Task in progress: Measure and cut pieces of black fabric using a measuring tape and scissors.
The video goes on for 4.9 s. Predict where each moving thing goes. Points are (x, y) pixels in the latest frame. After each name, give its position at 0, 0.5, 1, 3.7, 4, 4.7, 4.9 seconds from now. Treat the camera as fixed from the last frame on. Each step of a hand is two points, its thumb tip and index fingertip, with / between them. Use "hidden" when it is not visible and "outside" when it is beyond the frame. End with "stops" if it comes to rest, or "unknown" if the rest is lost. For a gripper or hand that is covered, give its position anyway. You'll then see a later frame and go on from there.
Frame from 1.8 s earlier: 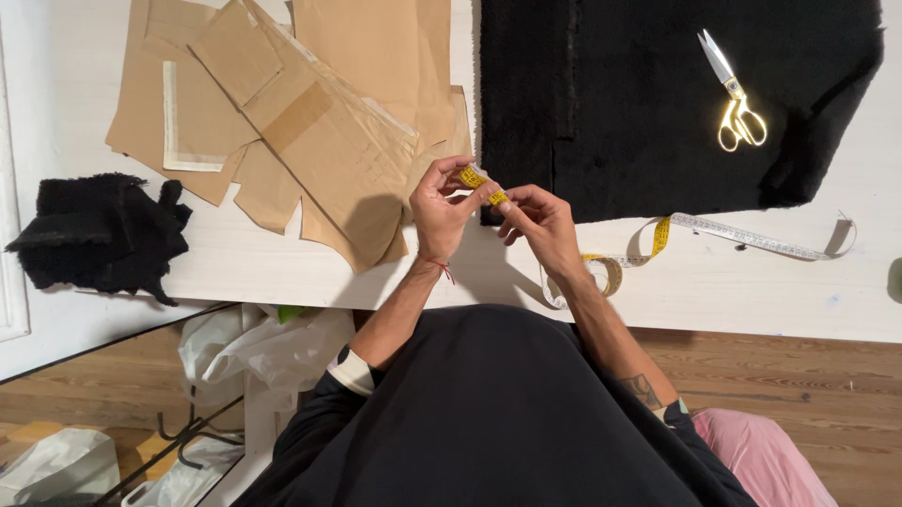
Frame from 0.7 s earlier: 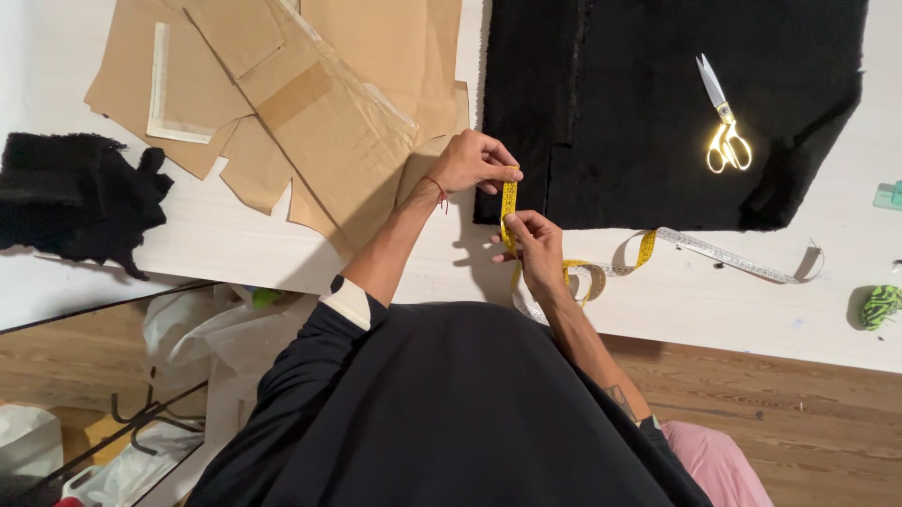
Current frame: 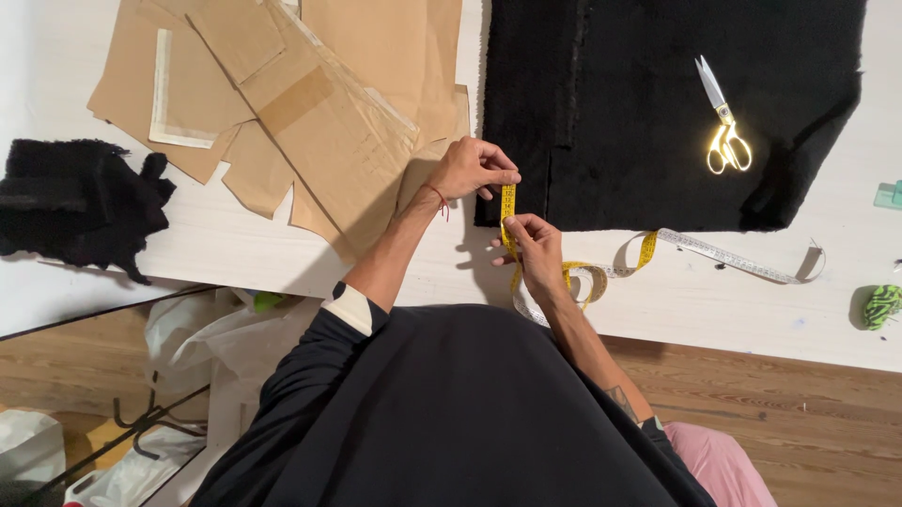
yellow and white measuring tape: (578, 268) (579, 265) (580, 266) (555, 260) (579, 301) (571, 281) (582, 282)
left hand: (517, 176)/(513, 171) (517, 175)/(513, 169) (518, 175)/(515, 171) (504, 232)/(506, 222) (496, 226)/(495, 212) (515, 233)/(519, 184) (521, 231)/(522, 181)

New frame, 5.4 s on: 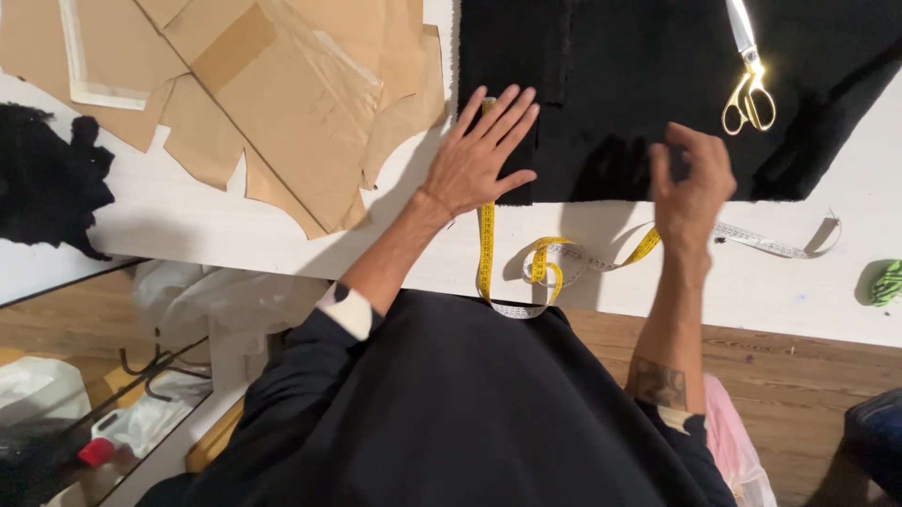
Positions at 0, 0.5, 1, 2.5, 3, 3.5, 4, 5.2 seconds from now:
yellow and white measuring tape: (543, 259) (541, 269) (544, 263) (534, 268) stops
gold-handled scissors: (751, 62) (751, 62) (758, 47) (598, 221) (525, 227) (498, 177) (500, 148) (486, 93)
left hand: (538, 178)/(533, 108) (499, 176)/(488, 126) (498, 217)/(491, 140) (489, 121)/(491, 94) (503, 158)/(493, 134) (513, 215)/(523, 183) (509, 220)/(525, 184) (508, 210)/(529, 182)
right hand: (658, 147)/(669, 132) (746, 140)/(752, 127) (747, 114)/(795, 92) (621, 242)/(619, 231) (562, 240)/(545, 259) (541, 201)/(530, 240) (527, 196)/(513, 227) (521, 168)/(508, 188)

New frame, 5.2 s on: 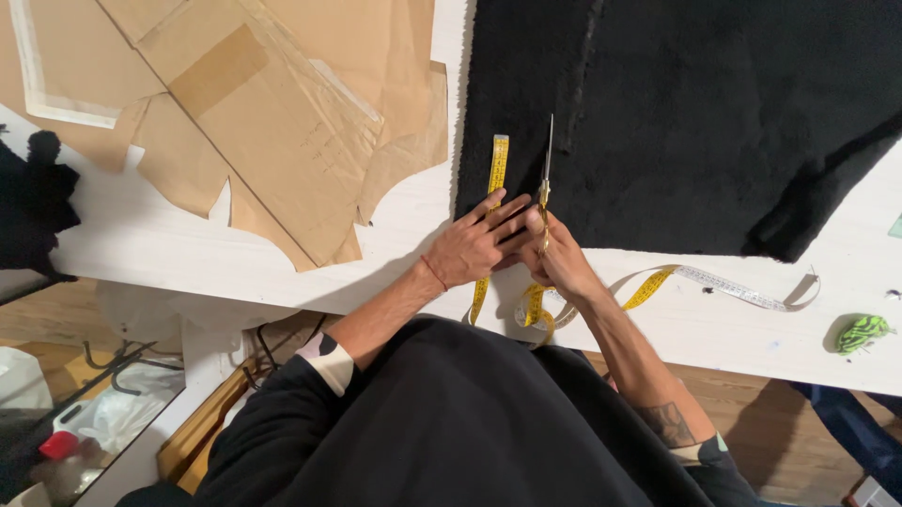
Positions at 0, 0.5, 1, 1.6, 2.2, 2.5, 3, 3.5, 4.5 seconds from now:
gold-handled scissors: (544, 192) (548, 178) (548, 163) (556, 156) (555, 137) (555, 123) (558, 109) (561, 198) (613, 266)
left hand: (518, 248)/(541, 224) (526, 260)/(538, 224) (526, 260)/(537, 229) (528, 263)/(526, 240) (526, 259)/(528, 233) (527, 260)/(537, 226) (528, 261)/(535, 229) (527, 263)/(536, 233) (523, 272)/(528, 191)
right hand: (536, 213)/(519, 228) (548, 195)/(527, 222) (543, 184)/(532, 208) (554, 173)/(539, 200) (546, 157)/(541, 186) (545, 143)/(545, 173) (560, 123)/(549, 164) (572, 216)/(536, 246) (635, 289)/(622, 299)

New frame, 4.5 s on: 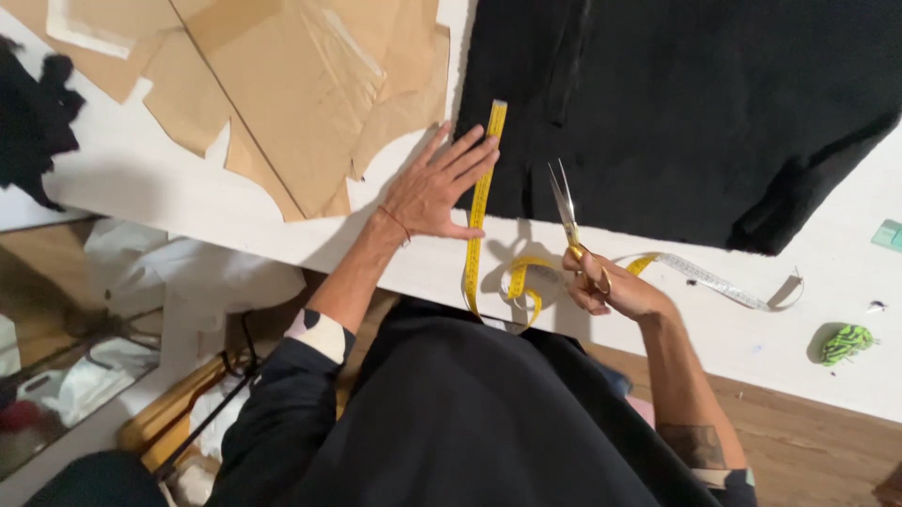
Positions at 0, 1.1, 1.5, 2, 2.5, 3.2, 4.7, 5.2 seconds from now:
yellow and white measuring tape: (519, 279) (519, 279) (519, 279) (620, 254) (597, 245) stops
gold-handled scissors: (572, 235) (654, 94) (663, 78) (676, 69) (681, 64) (682, 64) (653, 41) (639, 32)
left hand: (485, 235)/(496, 149) (582, 137)/(538, 118) (620, 133)/(579, 122) (595, 132)/(590, 112) (641, 77)/(633, 72) (637, 64)/(628, 58) (651, 72)/(648, 78) (656, 77)/(652, 81)
right hand: (591, 255)/(579, 273) (686, 93)/(714, 118) (703, 83)/(720, 100) (713, 70)/(725, 92) (718, 56)/(732, 89) (720, 69)/(731, 92) (682, 45)/(690, 77) (668, 35)/(685, 66)

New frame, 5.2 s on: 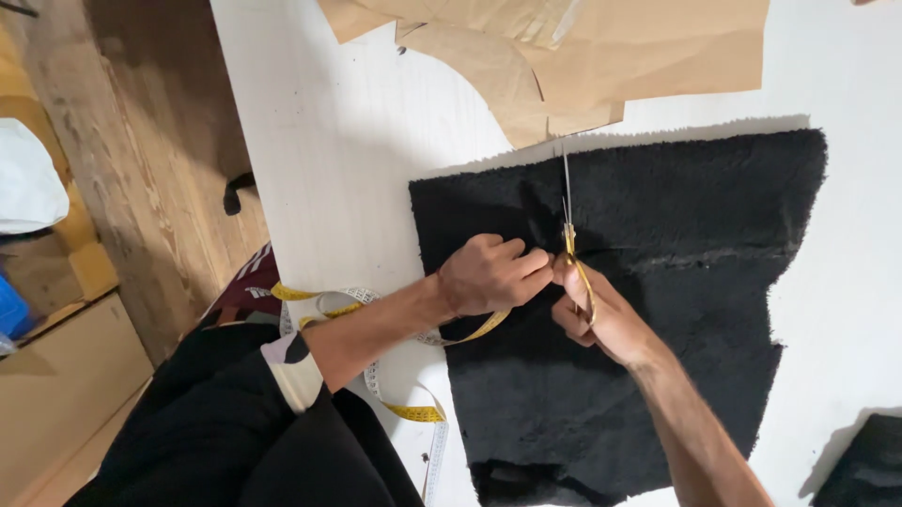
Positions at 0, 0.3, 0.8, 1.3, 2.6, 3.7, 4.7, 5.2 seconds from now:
gold-handled scissors: (569, 235) (567, 228) (560, 222) (551, 240) (571, 229) (571, 229) (572, 229) (463, 193)
small rectangular black fabric piece: hidden hidden (474, 220) (474, 220) (395, 129) (531, 53) (541, 68) (541, 68)
left hand: (533, 272)/(528, 270) (533, 273)/(530, 270) (533, 277)/(534, 270) (528, 272)/(530, 265) (397, 98)/(437, 86) (529, 37)/outside (484, 130)/(558, 102) (491, 124)/(561, 103)
right hand: (569, 268)/(550, 290) (573, 262)/(556, 287) (561, 255)/(553, 281) (565, 274)/(551, 293) (389, 162)/(408, 150) (493, 95)/(530, 139) (548, 255)/(593, 256) (457, 218)/(444, 184)

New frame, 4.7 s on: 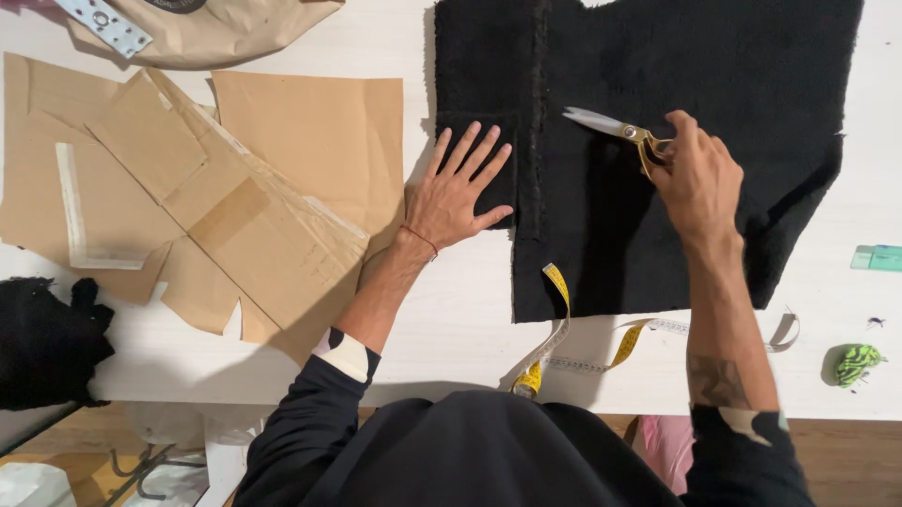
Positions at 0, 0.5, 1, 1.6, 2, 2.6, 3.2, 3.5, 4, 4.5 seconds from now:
gold-handled scissors: (636, 134) (564, 250) (533, 245) (524, 209) (523, 202) (527, 190) (530, 183) (531, 171) (532, 165) (542, 162)
right hand: (656, 164)/(674, 118) (585, 269)/(552, 265) (538, 249)/(522, 283) (513, 224)/(502, 242) (514, 216)/(506, 241) (515, 205)/(509, 233) (517, 196)/(516, 222) (521, 186)/(521, 212) (525, 179)/(520, 204) (559, 166)/(543, 208)

